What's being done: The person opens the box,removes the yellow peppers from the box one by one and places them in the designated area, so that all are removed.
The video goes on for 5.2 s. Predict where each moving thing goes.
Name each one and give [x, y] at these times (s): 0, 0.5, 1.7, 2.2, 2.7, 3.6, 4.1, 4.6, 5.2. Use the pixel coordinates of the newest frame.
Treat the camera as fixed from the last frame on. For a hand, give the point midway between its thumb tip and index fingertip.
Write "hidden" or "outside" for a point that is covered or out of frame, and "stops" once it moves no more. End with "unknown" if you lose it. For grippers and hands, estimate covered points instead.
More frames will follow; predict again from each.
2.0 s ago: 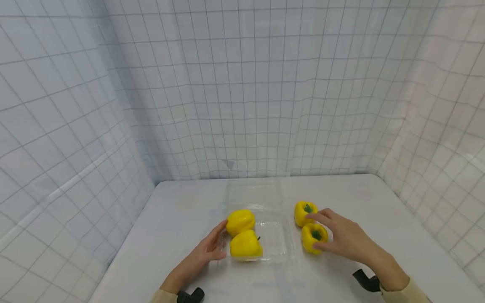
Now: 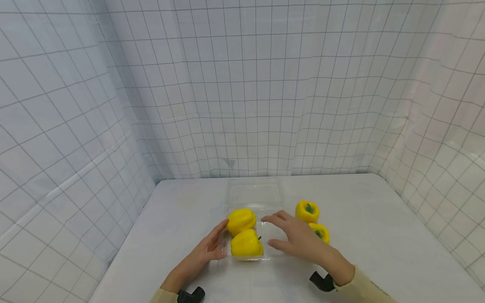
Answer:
yellow bell pepper: [246, 245] [246, 245] [246, 244] [249, 243] [252, 240] [254, 238] [256, 235] [258, 233] [259, 230]
right hand: [257, 231] [248, 236] [242, 239] [243, 239] [245, 238] [245, 235] [246, 232] [248, 230] [250, 227]

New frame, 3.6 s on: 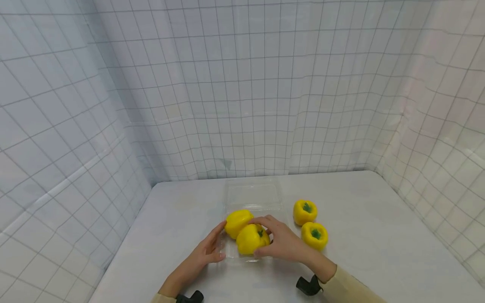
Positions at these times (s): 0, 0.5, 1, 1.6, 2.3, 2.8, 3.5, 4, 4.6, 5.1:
yellow bell pepper: [252, 239] [254, 237] [256, 234] [257, 231] [264, 222] [272, 213] [283, 204] [294, 197] [308, 192] [323, 188]
right hand: [243, 237] [244, 234] [246, 232] [247, 229] [255, 221] [263, 212] [275, 202] [286, 195] [300, 190] [315, 185]

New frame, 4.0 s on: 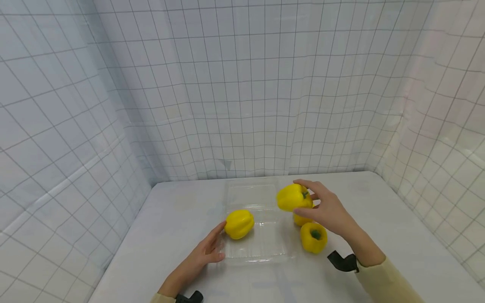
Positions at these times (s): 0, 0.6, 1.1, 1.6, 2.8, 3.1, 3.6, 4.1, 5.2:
yellow bell pepper: [294, 198] [308, 193] [322, 188] [331, 191] [329, 207] stops
right hand: [286, 196] [300, 190] [315, 185] [322, 188] [318, 205] [315, 205] [314, 205] [312, 204] [298, 198]

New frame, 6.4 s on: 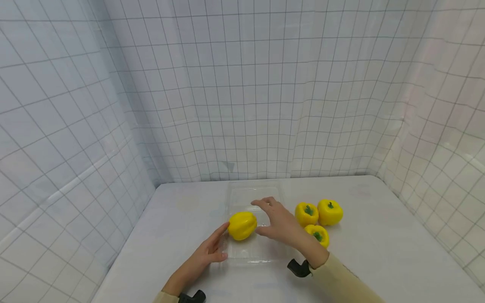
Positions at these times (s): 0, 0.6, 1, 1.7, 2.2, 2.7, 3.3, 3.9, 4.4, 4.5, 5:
yellow bell pepper: [242, 226] [242, 226] [242, 227] [244, 228] [248, 229] [249, 229] [250, 227] [254, 227] [258, 223] [259, 222] [263, 220]
right hand: [245, 216] [227, 225] [225, 230] [229, 229] [233, 229] [235, 229] [237, 226] [242, 226] [247, 222] [248, 221] [253, 219]

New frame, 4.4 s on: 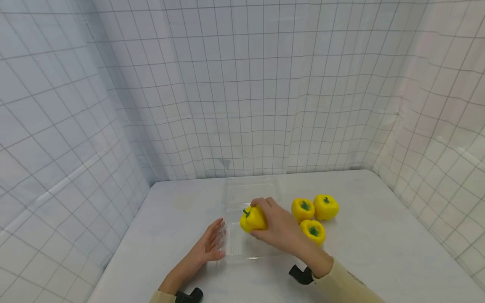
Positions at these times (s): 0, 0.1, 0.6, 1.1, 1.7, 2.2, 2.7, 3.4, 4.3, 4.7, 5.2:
yellow bell pepper: [254, 220] [255, 219] [259, 216] [266, 212] [275, 209] [286, 205] [301, 204] [322, 207] [339, 218] [341, 223] [340, 228]
right hand: [243, 219] [244, 218] [249, 216] [257, 212] [265, 207] [277, 205] [292, 204] [314, 206] [331, 214] [333, 219] [331, 224]

